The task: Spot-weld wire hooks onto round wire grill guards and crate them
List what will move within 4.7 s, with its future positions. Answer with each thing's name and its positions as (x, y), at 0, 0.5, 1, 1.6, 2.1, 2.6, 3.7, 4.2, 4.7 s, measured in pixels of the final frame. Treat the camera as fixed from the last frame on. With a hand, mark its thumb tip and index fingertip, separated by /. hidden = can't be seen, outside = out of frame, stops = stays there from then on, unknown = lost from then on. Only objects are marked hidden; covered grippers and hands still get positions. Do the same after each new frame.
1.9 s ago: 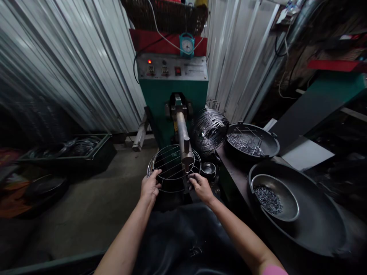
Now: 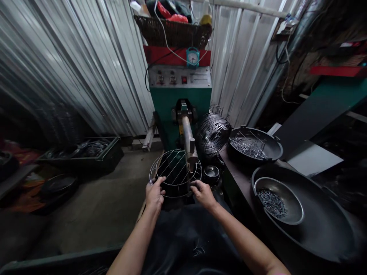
round wire grill guard: (175, 173) (177, 170) (179, 169) (179, 170) (183, 173) stops
left hand: (165, 177)/(157, 180) (166, 176)/(159, 179) (169, 173)/(162, 178) (168, 172)/(162, 178) (162, 175)/(161, 182) (145, 206)/(149, 206) unknown
right hand: (191, 186)/(188, 187) (192, 184)/(191, 185) (194, 179)/(193, 180) (194, 178)/(193, 177) (206, 189)/(203, 183) (219, 239)/(214, 235) (202, 259)/(206, 261) (201, 259)/(205, 261) (212, 273)/(211, 272)

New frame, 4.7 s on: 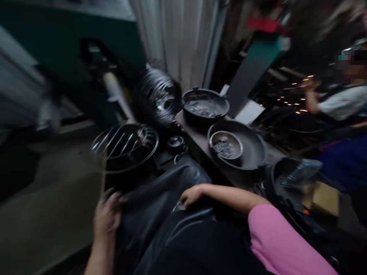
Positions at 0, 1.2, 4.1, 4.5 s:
round wire grill guard: (125, 147) (125, 147) (117, 143) (116, 143)
right hand: (184, 213)/(184, 213) (184, 211)/(180, 210) (145, 153)/(145, 153) (147, 152)/(145, 153)

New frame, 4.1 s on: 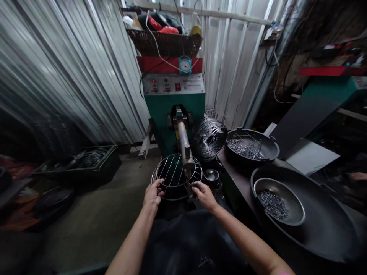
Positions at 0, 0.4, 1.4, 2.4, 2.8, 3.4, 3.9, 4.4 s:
small bent wire hook: hidden hidden hidden (221, 231) (223, 222) (218, 230) (214, 236) (222, 219)
left hand: (163, 179)/(159, 182) (163, 179)/(158, 183) (164, 178)/(158, 182) (159, 179)/(156, 181) (158, 184)/(154, 186) (160, 186)/(152, 191) stops
right hand: (190, 187)/(190, 187) (191, 186)/(190, 186) (191, 182)/(191, 182) (221, 235)/(218, 233) (225, 221)/(224, 219) (219, 230)/(217, 227) (214, 241)/(210, 238) (221, 223)/(217, 221)

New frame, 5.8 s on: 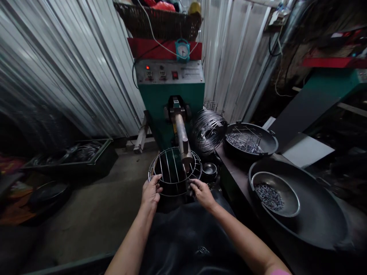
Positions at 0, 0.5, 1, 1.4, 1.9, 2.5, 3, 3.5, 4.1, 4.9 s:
small bent wire hook: (189, 182) (189, 177) (189, 174) (188, 175) hidden hidden hidden hidden hidden hidden
small bent wire hook: hidden hidden hidden hidden hidden (205, 235) (217, 212) (200, 186) (190, 179) (189, 181)
left hand: (161, 175)/(156, 177) (162, 171)/(157, 176) (162, 171)/(155, 178) (161, 173)/(156, 179) (155, 177)/(152, 185) (155, 179)/(153, 184) (158, 175)/(154, 179) unknown
right hand: (190, 184)/(187, 182) (190, 179)/(187, 179) (190, 177)/(187, 177) (190, 176)/(186, 175) (204, 252)/(203, 245) (208, 240)/(206, 239) (217, 219)/(216, 218) (201, 188)/(199, 187) (191, 182)/(189, 181) (189, 184)/(188, 183)

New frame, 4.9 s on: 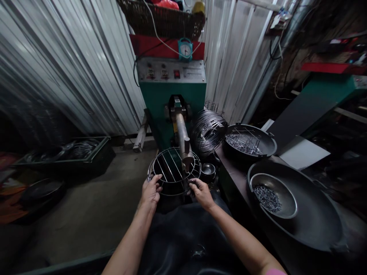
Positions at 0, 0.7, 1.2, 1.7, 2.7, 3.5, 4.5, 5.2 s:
right hand: (189, 184)/(188, 183) (190, 178)/(188, 178) (201, 177)/(199, 175) (210, 196)/(207, 195) (189, 183)/(187, 182) (190, 182)/(187, 182) (189, 177)/(187, 177) (197, 184)/(196, 178)

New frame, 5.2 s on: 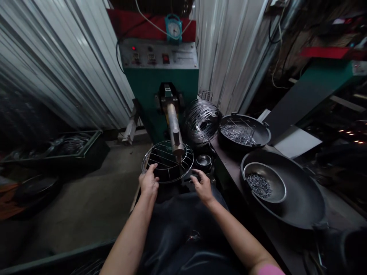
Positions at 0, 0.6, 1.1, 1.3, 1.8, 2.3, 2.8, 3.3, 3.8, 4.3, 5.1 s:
left hand: (157, 163)/(151, 170) (156, 164)/(151, 171) (156, 166)/(149, 175) (156, 166)/(151, 173) (156, 165)/(151, 173) (156, 166)/(151, 172) (143, 166)/(147, 171) (150, 160)/(147, 164) (151, 162)/(147, 166) (151, 165)/(144, 169) (153, 165)/(147, 166)
right hand: (191, 174)/(189, 168) (185, 170)/(183, 171) (184, 171)/(183, 172) (184, 171)/(183, 171) (183, 171)/(182, 171) (185, 172)/(184, 170) (194, 236)/(193, 237) (192, 234)/(191, 237) (200, 234)/(198, 234) (204, 218)/(200, 220) (181, 173)/(180, 172)

